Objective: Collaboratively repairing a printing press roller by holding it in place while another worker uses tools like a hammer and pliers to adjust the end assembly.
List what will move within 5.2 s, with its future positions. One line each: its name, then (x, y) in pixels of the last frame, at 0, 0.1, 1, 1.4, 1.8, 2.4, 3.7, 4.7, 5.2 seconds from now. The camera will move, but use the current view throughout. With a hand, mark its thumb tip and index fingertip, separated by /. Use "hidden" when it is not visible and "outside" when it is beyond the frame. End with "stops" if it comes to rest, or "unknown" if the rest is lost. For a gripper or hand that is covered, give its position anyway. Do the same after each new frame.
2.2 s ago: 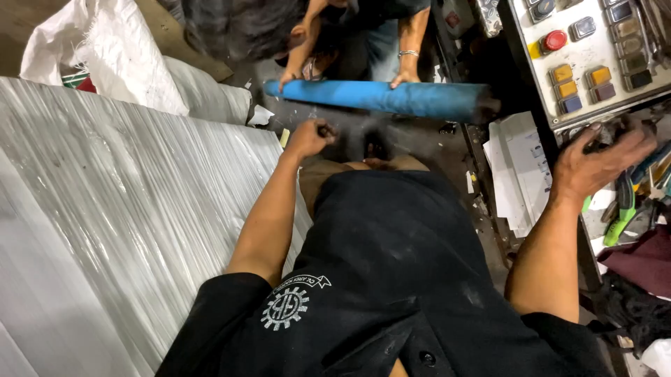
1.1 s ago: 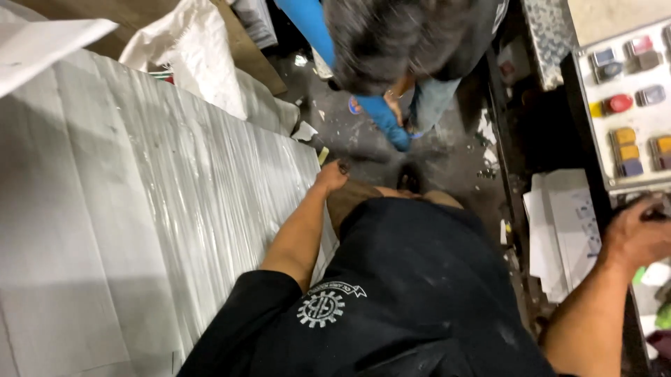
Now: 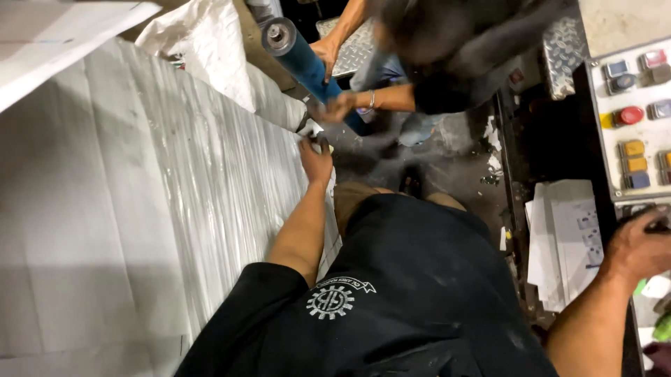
left hand: (324, 138)/(313, 133) (310, 115)/(286, 108) (318, 145)/(296, 133) (331, 186)/(322, 176) (330, 171)/(325, 163) stops

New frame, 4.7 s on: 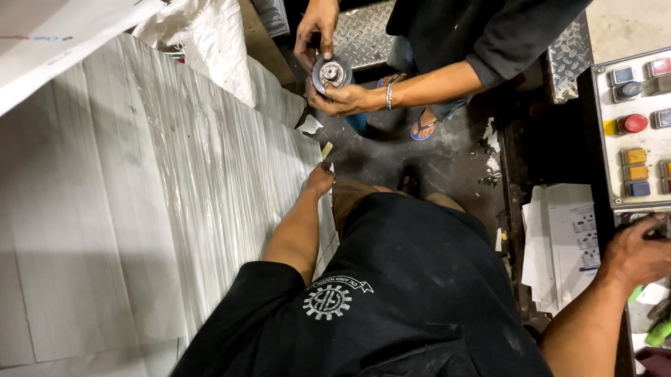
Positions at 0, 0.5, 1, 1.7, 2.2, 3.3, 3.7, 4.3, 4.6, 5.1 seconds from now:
blue printing press roller: (340, 90) (340, 90) (340, 90) (318, 101) (309, 97) (314, 96) (318, 95) (319, 90) (324, 93) (342, 87)
left hand: (332, 172)/(329, 164) (333, 174)/(329, 165) (331, 168)/(323, 152) (327, 112)/(322, 92) (328, 111)/(313, 91) (328, 112)/(316, 92) (328, 110)/(320, 92) (329, 104)/(325, 87) (334, 105)/(330, 89) (344, 101)/(344, 88)
right hand: (655, 226)/(648, 238) (654, 226)/(648, 231) (653, 224)/(643, 237) (653, 230)/(643, 237) (638, 237)/(636, 239) (645, 234)/(642, 236) (658, 233)/(648, 242) (650, 227)/(662, 235) (651, 230)/(668, 230) (651, 233)/(668, 237)

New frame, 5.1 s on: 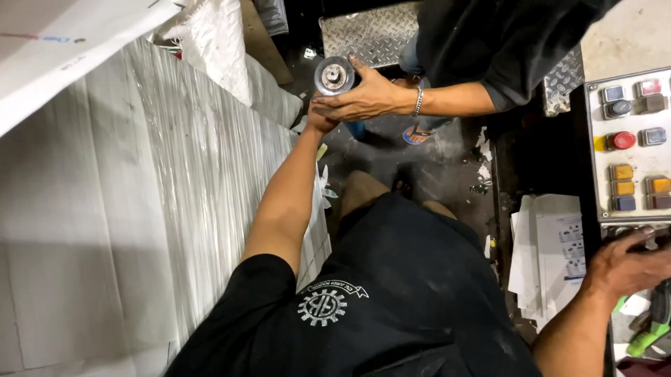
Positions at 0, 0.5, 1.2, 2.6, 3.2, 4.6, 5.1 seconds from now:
left hand: (343, 103)/(343, 90) (351, 120)/(338, 93) (346, 120)/(336, 96) (349, 116)/(335, 86) stops
right hand: (647, 240)/(664, 244) (641, 220)/(660, 214) (638, 235)/(667, 230) (646, 243)/outside (650, 240)/outside (649, 239)/outside (651, 240)/outside

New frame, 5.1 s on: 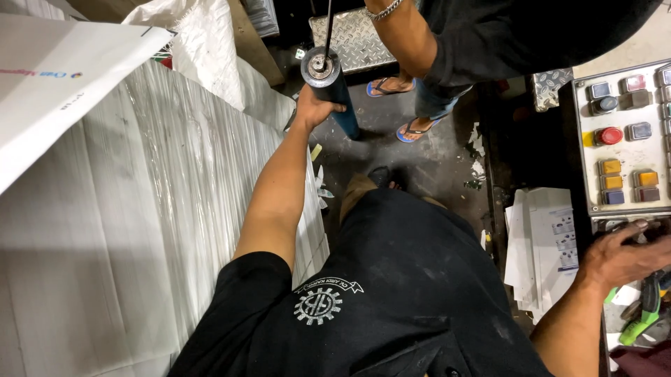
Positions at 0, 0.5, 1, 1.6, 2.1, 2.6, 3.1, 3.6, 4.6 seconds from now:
left hand: (344, 111)/(335, 84) (347, 112)/(338, 81) (352, 111)/(340, 77) (352, 110)/(341, 76) (352, 91)/(334, 65) (353, 93)/(340, 68) (344, 79)/(340, 62) (319, 62)/(330, 55) (337, 78)/(330, 61)
right hand: (639, 237)/(668, 234) (636, 233)/(663, 227) (631, 240)/(663, 235) (633, 238)/(660, 232) (636, 233)/(649, 228) (641, 236)/(661, 234) (636, 247)/(670, 244) (636, 236)/(658, 233) (637, 239)/outside

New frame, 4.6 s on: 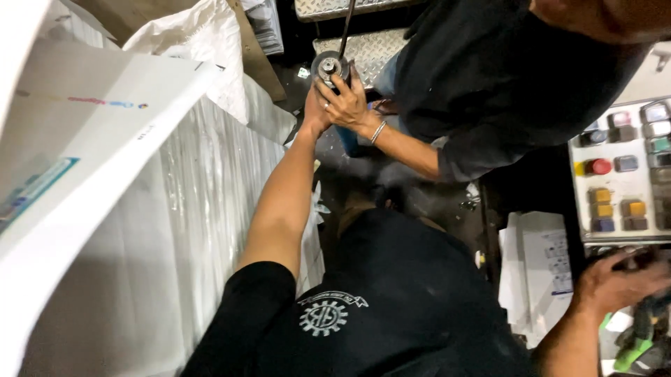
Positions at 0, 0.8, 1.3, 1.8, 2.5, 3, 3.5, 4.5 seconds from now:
blue printing press roller: (339, 96) (338, 97) (342, 97) (342, 97) (337, 101) (339, 100) (347, 99) (353, 96)
left hand: (340, 94)/(334, 78) (339, 97)/(333, 78) (342, 94)/(342, 80) (344, 97)/(343, 78) (340, 94)/(335, 75) (342, 95)/(334, 73) (366, 113)/(342, 70) (365, 112)/(345, 74)
right hand: (628, 259)/(665, 259) (630, 262)/outside (629, 259)/(655, 254) (628, 255)/(650, 250) (625, 262)/(669, 263) (626, 266)/(660, 266) (624, 263)/(657, 263) (623, 249)/(641, 254)

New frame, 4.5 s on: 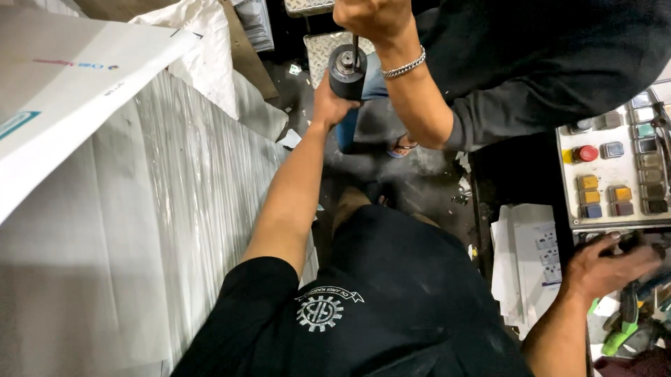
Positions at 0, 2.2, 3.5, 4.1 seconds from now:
right hand: (619, 236)/(636, 240) (627, 233)/(620, 244) (609, 250)/(612, 246) (608, 249)/(606, 250)

